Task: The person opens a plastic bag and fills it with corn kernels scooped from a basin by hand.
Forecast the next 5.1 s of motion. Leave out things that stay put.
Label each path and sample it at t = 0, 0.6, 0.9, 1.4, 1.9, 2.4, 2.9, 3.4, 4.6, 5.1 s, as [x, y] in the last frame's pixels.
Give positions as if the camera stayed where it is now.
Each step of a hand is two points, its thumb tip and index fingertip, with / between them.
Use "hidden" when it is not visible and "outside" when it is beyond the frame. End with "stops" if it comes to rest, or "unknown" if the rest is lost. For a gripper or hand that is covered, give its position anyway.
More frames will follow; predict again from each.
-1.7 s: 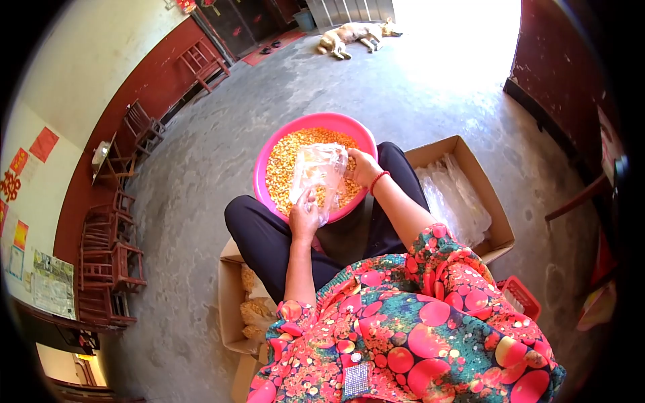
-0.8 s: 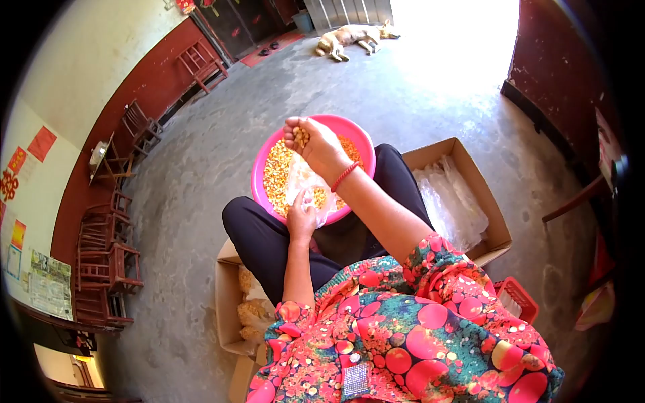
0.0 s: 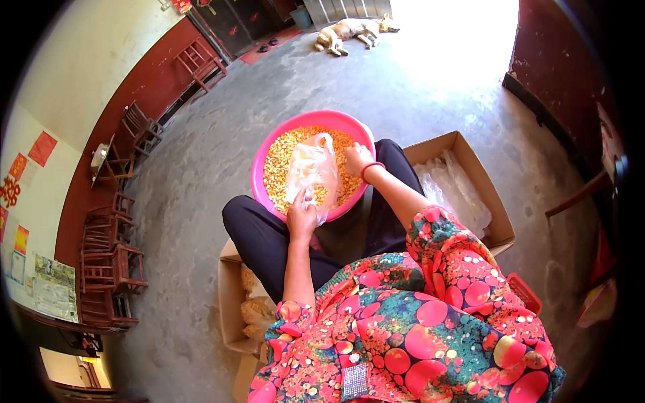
handful of corn kernels: hidden hidden hidden [346, 161] [324, 118] hidden hidden hidden [347, 164] [304, 121]
right hand: [346, 155]/[345, 153] [345, 200]/[341, 196] [328, 181]/[332, 185] [345, 146]/[338, 149] [321, 104]/[313, 109] [304, 138]/[296, 144] [342, 157]/[339, 156] [347, 197]/[343, 189] [337, 152]/[337, 157] [301, 108]/[293, 108]

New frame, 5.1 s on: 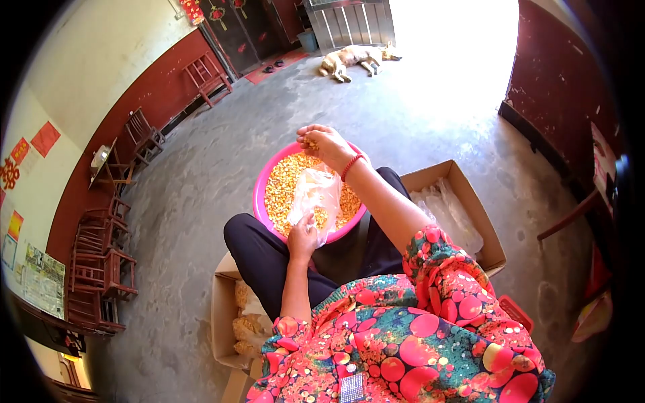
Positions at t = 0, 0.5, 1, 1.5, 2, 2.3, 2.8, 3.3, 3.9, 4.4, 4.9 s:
left hand: [311, 228]/[311, 215] [310, 228]/[309, 214] [313, 228]/[313, 216] [319, 218]/[316, 214] [323, 227]/[322, 224] [316, 223]/[317, 220] [313, 221]/[314, 218] [304, 223]/[285, 203] [310, 224]/[308, 216] [307, 221]/[307, 214] [314, 221]/[300, 208]
right hand: [308, 134]/[301, 134] [304, 191]/[296, 192] [341, 190]/[342, 184] [338, 219]/[338, 206] [332, 220]/[331, 217] [330, 217]/[329, 213] [331, 224]/[333, 217] [334, 225]/[335, 217] [332, 224]/[333, 217] [332, 221]/[335, 216] [331, 219]/[333, 213]

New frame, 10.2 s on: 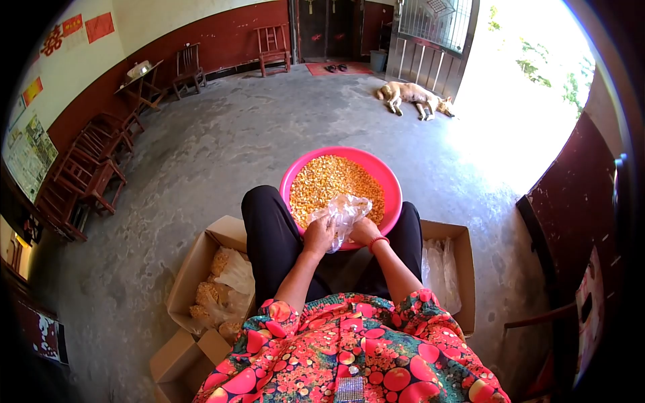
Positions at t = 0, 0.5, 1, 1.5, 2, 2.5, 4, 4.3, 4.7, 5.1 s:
clear plastic bag: [344, 214] [345, 213] [344, 213] [347, 210] [330, 183] [342, 202] [340, 198] [336, 201] [341, 205] [336, 207]
handful of corn kernels: hidden hidden hidden hidden hidden hidden [366, 220] [355, 213] [362, 209] hidden
left hand: [335, 217]/[331, 218] [334, 217]/[331, 219] [334, 216]/[331, 220] [329, 211]/[329, 215] [301, 186]/[311, 185] [317, 204]/[320, 201] [315, 204]/[322, 201] stops
right hand: [348, 230]/[348, 222] [347, 228]/[348, 222] [349, 228]/[350, 223] [349, 222]/[350, 219] [351, 179]/[340, 177] [350, 218]/[351, 209] [365, 198]/[365, 210] [353, 197]/[347, 199] [360, 193]/[354, 195] [349, 193]/[340, 191]

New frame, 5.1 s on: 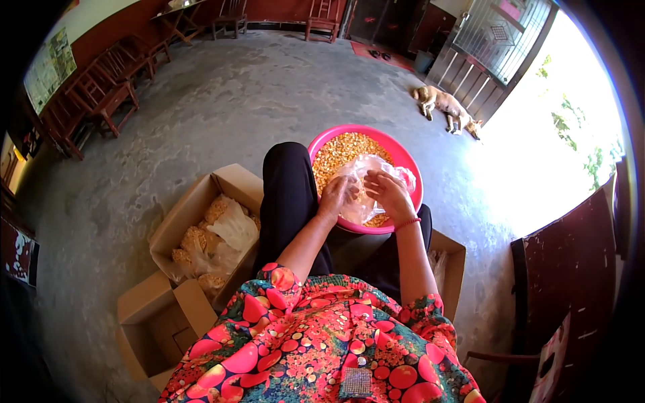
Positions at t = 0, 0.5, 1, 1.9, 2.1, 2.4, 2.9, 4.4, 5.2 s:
right hand: [381, 177]/[372, 173] [392, 190]/[387, 196] [364, 219]/[365, 217] [375, 202]/[373, 205] [376, 200]/[373, 203] [376, 200]/[374, 204] [389, 181]/[384, 185] [355, 220]/[357, 213] [372, 198]/[370, 200]

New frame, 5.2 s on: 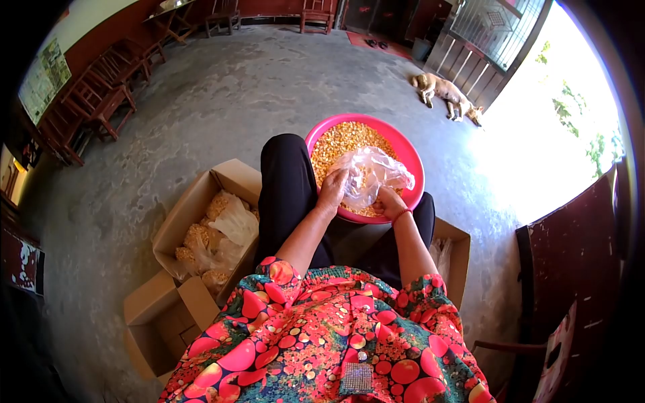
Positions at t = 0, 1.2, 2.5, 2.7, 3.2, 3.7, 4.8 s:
handful of corn kernels: hidden hidden hidden hidden [389, 200] [393, 180] hidden
right hand: [372, 187]/[370, 189] [375, 169]/[366, 171] [364, 204]/[362, 198] [378, 188]/[372, 188] [388, 181]/[385, 186] [394, 162]/[389, 165] [382, 188]/[375, 186]

